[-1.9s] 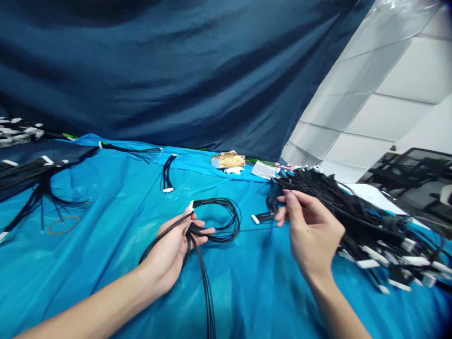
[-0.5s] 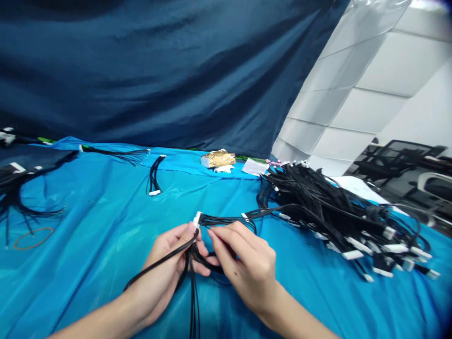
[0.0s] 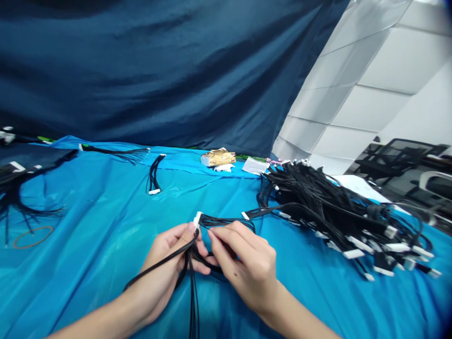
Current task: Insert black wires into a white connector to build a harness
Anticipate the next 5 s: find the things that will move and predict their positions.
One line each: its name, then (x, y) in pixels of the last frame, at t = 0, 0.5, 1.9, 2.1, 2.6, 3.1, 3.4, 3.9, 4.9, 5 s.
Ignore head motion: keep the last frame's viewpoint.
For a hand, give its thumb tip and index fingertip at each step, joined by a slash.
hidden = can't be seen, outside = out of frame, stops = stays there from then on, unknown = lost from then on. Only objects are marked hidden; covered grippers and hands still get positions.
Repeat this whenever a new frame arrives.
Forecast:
black wire harness with white connector: (195, 248) (195, 248) (193, 247) (193, 248) (194, 250) (197, 255) (196, 255) (184, 234) (182, 238) (183, 238)
left hand: (201, 227)/(206, 246) (202, 229)/(208, 245) (202, 228)/(210, 244) (200, 230)/(209, 250) (204, 232)/(208, 254) (204, 232)/(211, 247) (205, 232)/(211, 251) (189, 219)/(192, 218) (190, 219)/(192, 223) (190, 221)/(193, 224)
right hand: (215, 241)/(206, 238) (214, 238)/(206, 236) (214, 237)/(207, 240) (212, 237)/(207, 240) (216, 234)/(209, 241) (215, 236)/(206, 243) (214, 235)/(205, 241) (215, 236)/(205, 227) (191, 263)/(186, 261) (191, 263)/(186, 262)

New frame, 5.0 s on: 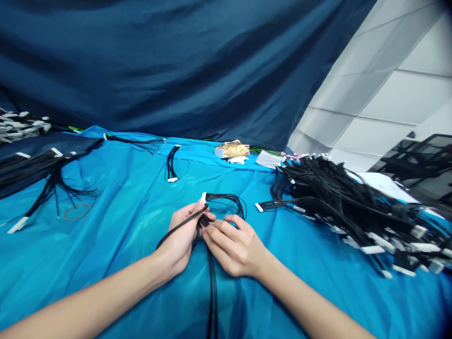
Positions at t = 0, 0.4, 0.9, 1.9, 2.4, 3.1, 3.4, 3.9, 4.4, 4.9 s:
black wire harness with white connector: (203, 220) (204, 222) (205, 224) (205, 223) (206, 224) (204, 220) (204, 217) (193, 200) (182, 194) (194, 203)
left hand: (210, 206)/(212, 209) (211, 210)/(212, 210) (212, 213)/(213, 210) (207, 209)/(209, 208) (211, 209)/(212, 209) (206, 207)/(208, 205) (206, 203)/(208, 203) (194, 189)/(196, 188) (186, 181)/(185, 181) (194, 189)/(198, 190)
right hand: (212, 242)/(206, 241) (208, 240)/(205, 238) (210, 232)/(205, 231) (211, 241)/(206, 237) (214, 241)/(209, 237) (216, 242)/(211, 240) (217, 240)/(211, 236) (209, 238)/(194, 227) (209, 234)/(193, 226) (206, 223)/(197, 208)

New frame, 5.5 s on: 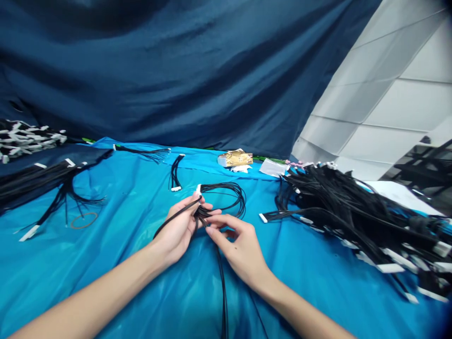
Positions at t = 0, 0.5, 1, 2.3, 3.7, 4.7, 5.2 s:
black wire harness with white connector: (201, 213) (201, 215) (197, 210) (214, 228) (218, 238) (209, 227) (203, 218)
left hand: (202, 199)/(205, 200) (200, 205)/(202, 201) (195, 199)/(197, 197) (220, 212)/(222, 217) (222, 219)/(231, 225) (209, 212)/(211, 212) (204, 205)/(205, 204)
right hand: (210, 228)/(204, 222) (213, 225)/(207, 220) (246, 216)/(239, 207) (237, 223)/(229, 225) (232, 229)/(229, 231) (243, 231)/(238, 232) (239, 223)/(234, 223)

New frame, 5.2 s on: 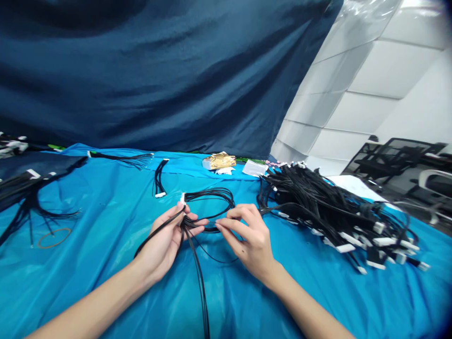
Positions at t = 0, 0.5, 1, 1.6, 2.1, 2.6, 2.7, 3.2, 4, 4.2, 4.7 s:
black wire harness with white connector: (188, 223) (189, 225) (189, 225) (188, 225) (186, 224) (188, 224) (190, 225) (194, 232) stops
left hand: (189, 210)/(190, 209) (191, 212)/(191, 210) (190, 212)/(191, 212) (188, 212)/(189, 211) (186, 213)/(187, 212) (189, 211)/(191, 211) (191, 211)/(194, 213) (194, 213)/(199, 222) (191, 221)/(194, 217) stops
right hand: (222, 225)/(217, 225) (222, 227)/(219, 227) (222, 228)/(216, 227) (273, 189)/(273, 189) (268, 191)/(268, 190) (232, 214)/(228, 215) (231, 216)/(227, 216) (228, 221)/(223, 224) (237, 221)/(230, 218) (237, 221)/(230, 216) (232, 226)/(224, 219)

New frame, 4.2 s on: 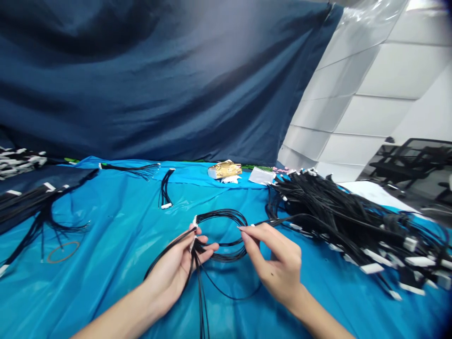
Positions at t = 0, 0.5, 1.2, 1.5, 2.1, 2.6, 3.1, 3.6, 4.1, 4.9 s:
black wire harness with white connector: (199, 247) (197, 246) (191, 239) (191, 233) (196, 241) (199, 247) (202, 248) (201, 249) (193, 242) (186, 234)
left hand: (198, 234)/(200, 229) (198, 233)/(199, 230) (191, 226)/(192, 223) (188, 223)/(189, 218) (195, 228)/(196, 224) (200, 232)/(203, 232) (203, 236)/(205, 231) (202, 237)/(205, 233) (192, 228)/(194, 225) (185, 221)/(187, 218)
right hand: (245, 237)/(238, 232) (241, 242)/(231, 234) (235, 242)/(226, 234) (241, 242)/(232, 235) (236, 225)/(228, 226) (237, 224)/(231, 227) (241, 222)/(233, 222) (245, 222)/(235, 222) (258, 219)/(248, 215) (240, 248)/(233, 255)

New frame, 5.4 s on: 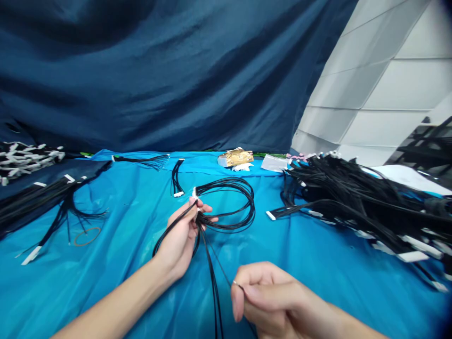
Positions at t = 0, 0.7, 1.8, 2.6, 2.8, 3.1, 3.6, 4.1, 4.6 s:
black wire harness with white connector: (201, 218) (208, 223) (209, 227) (212, 229) (213, 230) (213, 232) (203, 220) (198, 217) (204, 222)
left hand: (202, 203)/(203, 204) (206, 211)/(208, 208) (210, 208)/(215, 215) (212, 210)/(218, 215) (214, 211)/(221, 218) (217, 214)/(222, 224) (204, 206)/(206, 205) (198, 203)/(200, 202) (202, 211)/(202, 205)
right hand: (245, 290)/(236, 317) (284, 211)/(283, 220) (225, 219)/(220, 222) (226, 218)/(220, 224) (225, 221)/(220, 224) (226, 221)/(220, 227) (220, 228)/(214, 223) (226, 226)/(226, 232) (215, 240)/(205, 236)

